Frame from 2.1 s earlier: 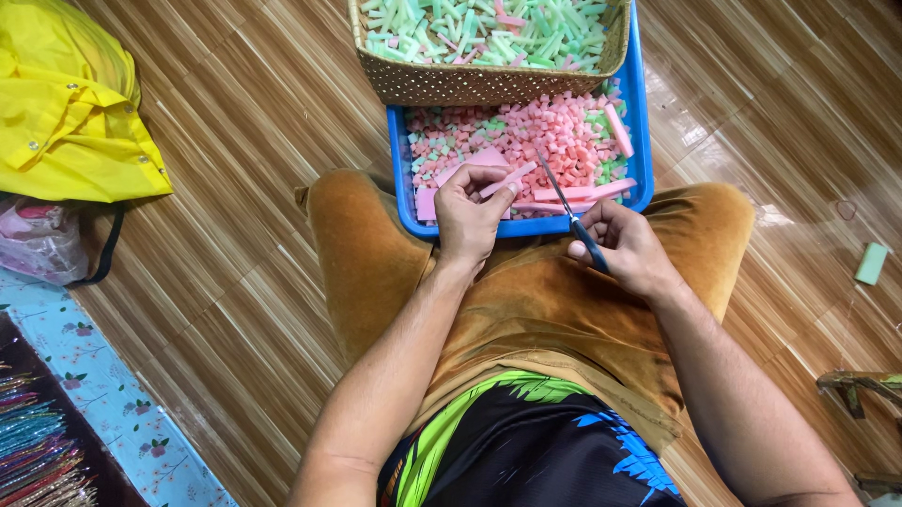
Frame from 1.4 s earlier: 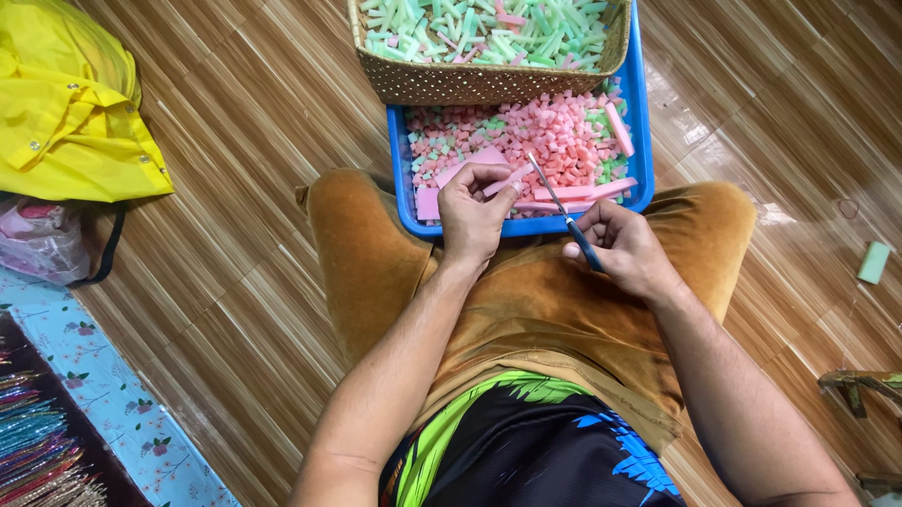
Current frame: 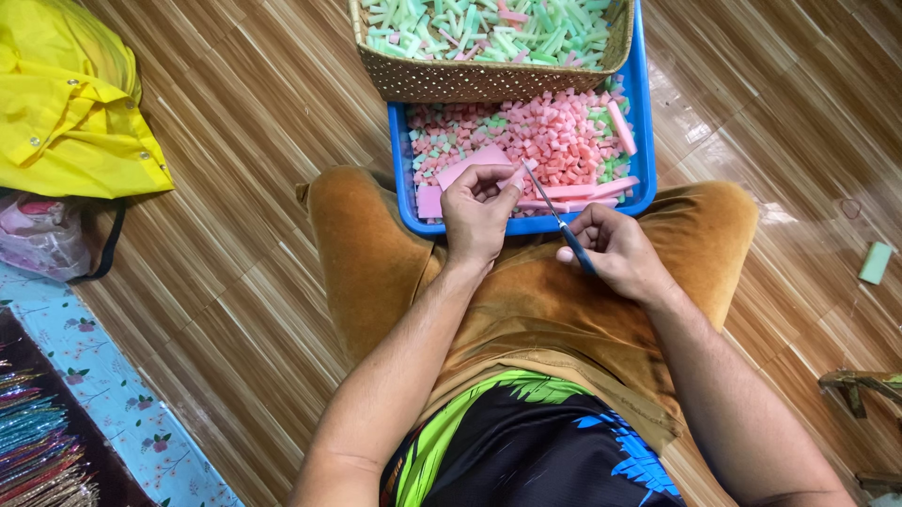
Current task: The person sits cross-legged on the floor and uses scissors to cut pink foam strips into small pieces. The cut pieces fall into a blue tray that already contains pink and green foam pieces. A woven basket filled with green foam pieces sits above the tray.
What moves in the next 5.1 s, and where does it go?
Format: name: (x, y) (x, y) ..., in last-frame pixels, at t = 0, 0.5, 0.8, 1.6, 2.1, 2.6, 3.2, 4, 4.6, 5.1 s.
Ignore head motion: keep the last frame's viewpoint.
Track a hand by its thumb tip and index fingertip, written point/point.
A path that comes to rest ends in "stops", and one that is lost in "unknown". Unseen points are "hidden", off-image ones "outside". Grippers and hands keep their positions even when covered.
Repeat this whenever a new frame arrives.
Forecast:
blue-handled scissors: (561, 224) (561, 226) (559, 225) (556, 227) (558, 218) (566, 196) (626, 193) (664, 202) (642, 215) (589, 229)
thick pink foam strip: (622, 128) (622, 128) (622, 128) (622, 128) (622, 128) (622, 128) (622, 128) (628, 139) (610, 136) (549, 152)
left hand: (518, 183)/(512, 173) (514, 183)/(505, 172) (518, 184)/(510, 175) (515, 181)/(506, 169) (518, 174)/(515, 160) (562, 175)/(561, 166) (636, 161)/(628, 150) (630, 135)/(627, 113) (605, 130)/(607, 109) (545, 154)/(540, 139)
right hand: (561, 253)/(570, 238) (559, 257)/(569, 240) (559, 254)/(568, 238) (556, 257)/(564, 238) (561, 250)/(570, 233) (563, 226)/(594, 213) (623, 226)/(624, 222) (649, 238)/(645, 231) (639, 254)/(632, 243) (592, 269)/(588, 264)

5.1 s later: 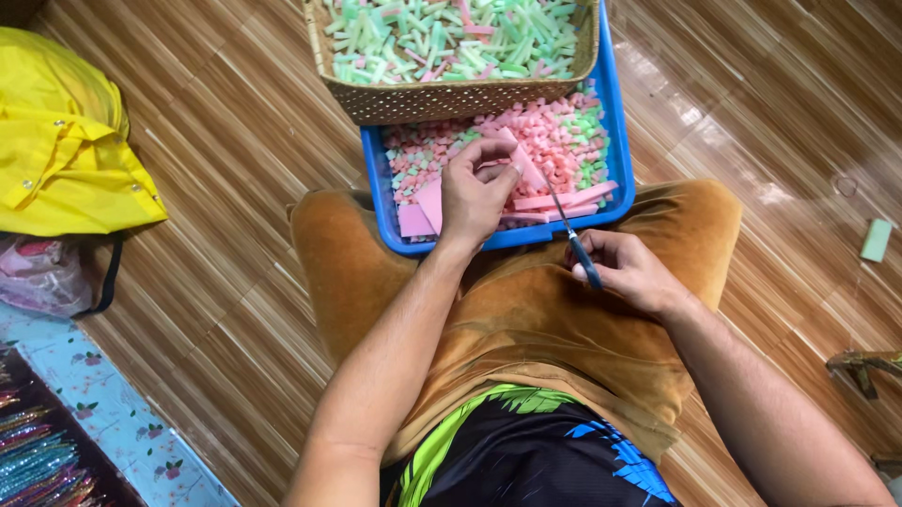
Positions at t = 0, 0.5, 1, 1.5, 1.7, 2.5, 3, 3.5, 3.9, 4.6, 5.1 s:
blue-handled scissors: (569, 232) (549, 239) (545, 239) (548, 236) (547, 237) (549, 230) (549, 224) (549, 220) (551, 214) (543, 229) (544, 228)
thick pink foam strip: (523, 159) (492, 168) (501, 173) (505, 170) (506, 171) (510, 167) (520, 178) (526, 183) (513, 177) (484, 195) (483, 195)
left hand: (519, 162)/(513, 147) (489, 179)/(479, 157) (502, 189)/(490, 160) (507, 191)/(495, 159) (508, 191)/(496, 157) (513, 188)/(496, 150) (525, 197)/(503, 151) (528, 203)/(506, 159) (512, 199)/(498, 162) (481, 199)/(487, 184) (483, 198)/(481, 188)
right hand: (574, 272)/(571, 267) (556, 277)/(556, 273) (552, 277)/(555, 276) (555, 272)/(559, 272) (557, 273)/(559, 272) (555, 266)/(565, 272) (557, 259)/(564, 266) (557, 254)/(563, 261) (556, 246)/(560, 255) (554, 263)/(567, 269) (554, 262)/(568, 271)

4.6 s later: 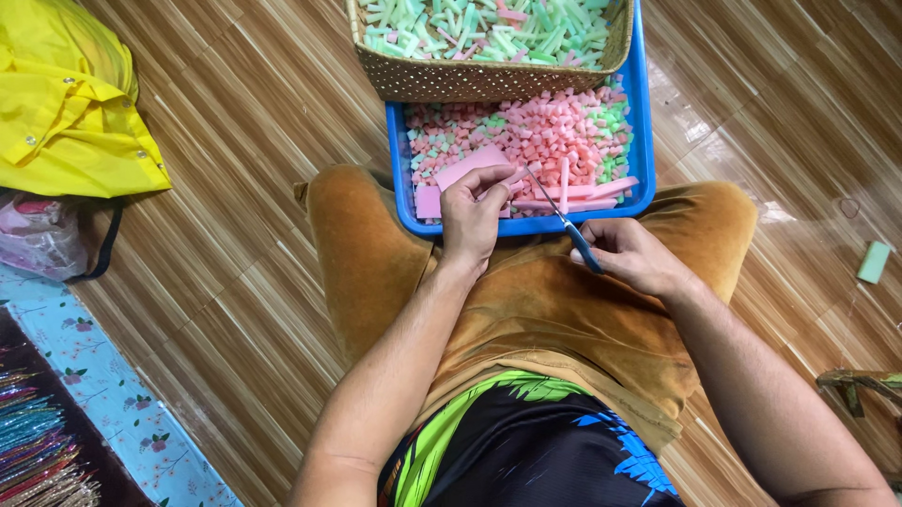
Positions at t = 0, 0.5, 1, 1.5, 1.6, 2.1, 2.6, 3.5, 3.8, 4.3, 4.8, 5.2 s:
blue-handled scissors: (565, 221) (566, 220) (562, 223) (568, 218) (564, 221) (558, 224) (553, 226) (552, 226) (555, 225) (551, 226) (555, 222) (595, 219)
left hand: (505, 187)/(512, 172) (507, 185)/(506, 175) (512, 186)/(509, 176) (498, 184)/(503, 173) (499, 183)/(502, 172) (510, 185)/(509, 177) (506, 184)/(507, 177) (505, 187)/(507, 179) (503, 187)/(508, 177) (507, 184)/(499, 172) (511, 181)/(505, 175) (533, 166)/(529, 157)
right hand: (574, 256)/(586, 263) (574, 254)/(587, 265) (567, 257)/(582, 266) (574, 251)/(585, 263) (570, 255)/(584, 265) (564, 257)/(580, 266) (560, 258)/(575, 267) (558, 259)/(575, 268) (559, 256)/(580, 267) (560, 260)/(575, 266) (560, 257)/(577, 266) (597, 250)/(604, 261)

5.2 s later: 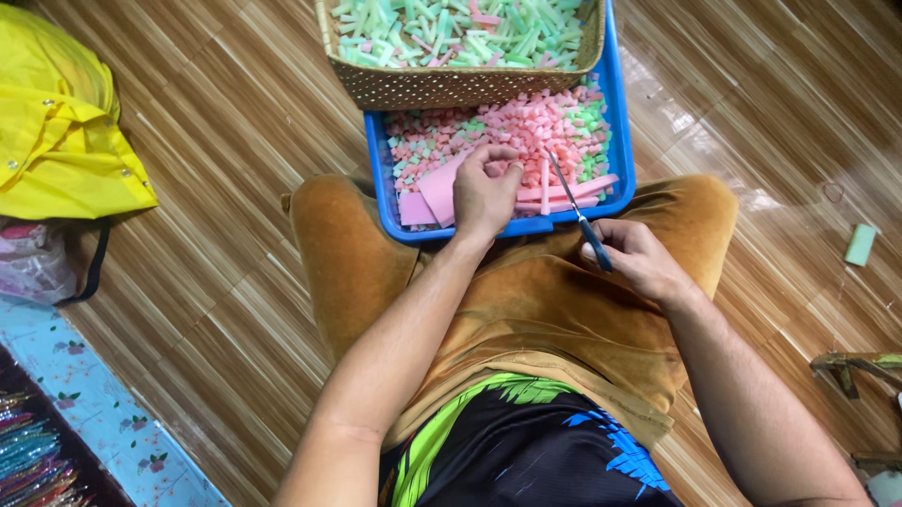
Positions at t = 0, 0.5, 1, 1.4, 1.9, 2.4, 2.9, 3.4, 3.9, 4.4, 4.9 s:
blue-handled scissors: (581, 218) (602, 220) (573, 224) (553, 226) (555, 219) (551, 226) (555, 218) (549, 222) (550, 219) (546, 218) (543, 224)
thin pink foam strip: (545, 186) (553, 173) (513, 172) (501, 185) (505, 184) (505, 182) (507, 184) (507, 182) (499, 177) stops
left hand: (518, 169)/(513, 160) (549, 178)/(543, 175) (507, 175)/(506, 166) (503, 185)/(499, 180) (502, 188)/(500, 184) (503, 189)/(499, 183) (502, 194)/(502, 184) (502, 192)/(500, 181) (492, 188)/(495, 172) stops
right hand: (583, 249)/(591, 260) (606, 252)/(610, 263) (580, 258)/(590, 266) (560, 259)/(570, 265) (562, 253)/(577, 264) (559, 258)/(572, 267) (560, 252)/(575, 263) (556, 254)/(571, 264) stops

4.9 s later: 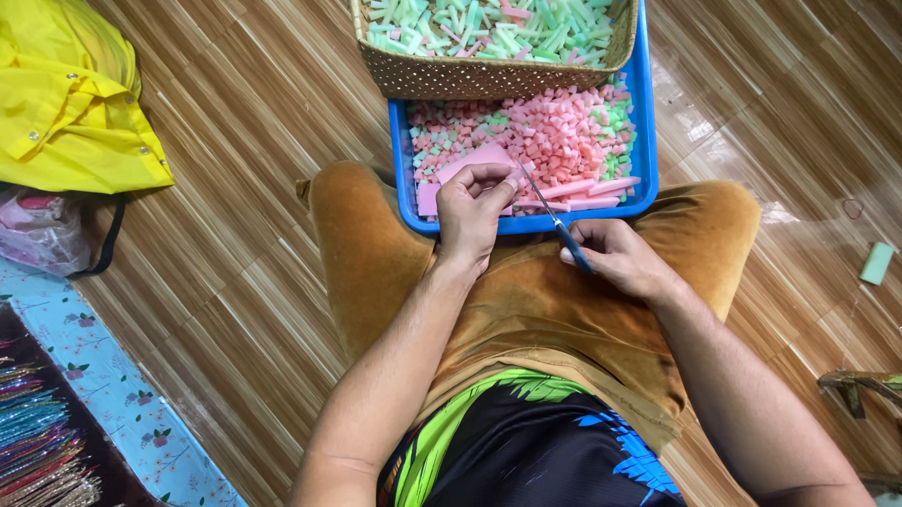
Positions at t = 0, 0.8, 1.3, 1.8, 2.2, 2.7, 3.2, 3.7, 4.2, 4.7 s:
blue-handled scissors: (557, 223) (553, 226) (580, 218) (610, 209) (626, 199) (601, 204) (567, 219) stops
thick pink foam strip: (568, 189) (568, 189) (568, 189) (568, 189) (568, 185) (553, 162) (523, 152) (525, 150) stops
left hand: (512, 181)/(507, 172) (511, 180)/(507, 173) (512, 170)/(508, 163) (557, 190)/(555, 181) (556, 195)/(560, 180) (545, 173)/(546, 162) (519, 168)/(517, 142) (526, 169)/(515, 131) (532, 176)/(520, 134) (533, 174)/(517, 131)
right hand: (563, 255)/(577, 264) (559, 259)/(574, 267) (580, 253)/(588, 257) (608, 238)/(620, 216) (618, 231)/(624, 208) (601, 234)/(601, 213) (571, 251)/(568, 232) (568, 256)/(562, 233) (569, 255)/(564, 236) (571, 253)/(570, 240)

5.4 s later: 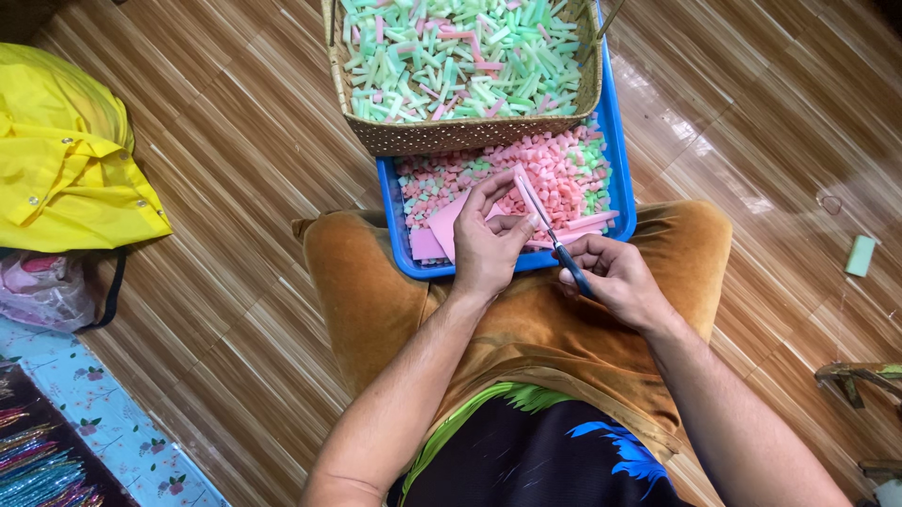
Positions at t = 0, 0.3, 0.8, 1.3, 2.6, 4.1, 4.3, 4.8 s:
blue-handled scissors: (557, 245) (556, 244) (557, 241) (562, 237) (551, 249) (543, 252) (548, 248) (540, 251)
thick pink foam strip: (530, 196) (529, 195) (532, 196) (542, 204) (499, 218) (496, 215) stops
left hand: (535, 219)/(512, 173) (535, 219)/(509, 173) (537, 218)/(509, 174) (545, 228)/(522, 185) (490, 223)/(501, 203) (497, 217)/(491, 210) (486, 219)/(486, 210) (493, 215)/(491, 210)
right hand: (565, 273)/(563, 261) (564, 272)/(561, 260) (565, 271)/(557, 256) (565, 264)/(561, 248) (559, 280)/(558, 268) (554, 280)/(551, 268) (554, 277)/(554, 265) (548, 280)/(545, 267)

